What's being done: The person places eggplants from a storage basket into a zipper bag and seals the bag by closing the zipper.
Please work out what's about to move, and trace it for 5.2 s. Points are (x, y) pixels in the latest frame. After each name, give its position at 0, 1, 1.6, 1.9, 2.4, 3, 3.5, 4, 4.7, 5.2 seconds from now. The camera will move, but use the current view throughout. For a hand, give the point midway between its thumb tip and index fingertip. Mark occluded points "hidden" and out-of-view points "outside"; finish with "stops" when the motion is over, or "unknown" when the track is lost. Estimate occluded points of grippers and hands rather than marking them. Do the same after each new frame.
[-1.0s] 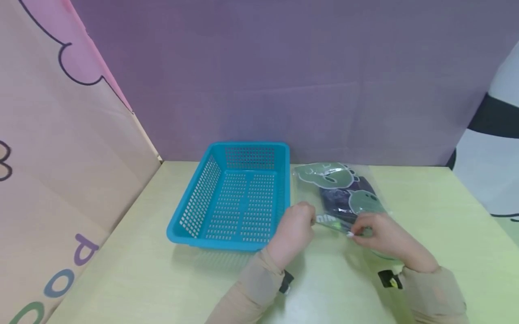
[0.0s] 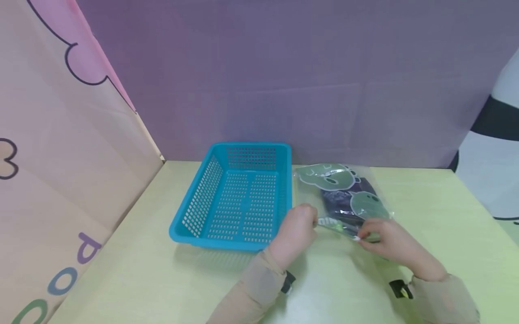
right hand: (358, 242) (362, 245) (365, 246) (366, 246) (367, 247) (372, 246) (375, 246) (378, 246) (381, 247) (384, 247)

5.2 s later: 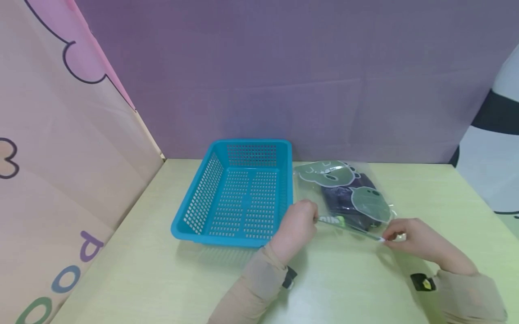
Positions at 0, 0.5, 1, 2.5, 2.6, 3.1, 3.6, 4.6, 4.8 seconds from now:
right hand: (384, 242) (387, 242) (390, 242) (396, 244) (396, 244) (398, 246) (400, 246) (404, 247) (405, 247)

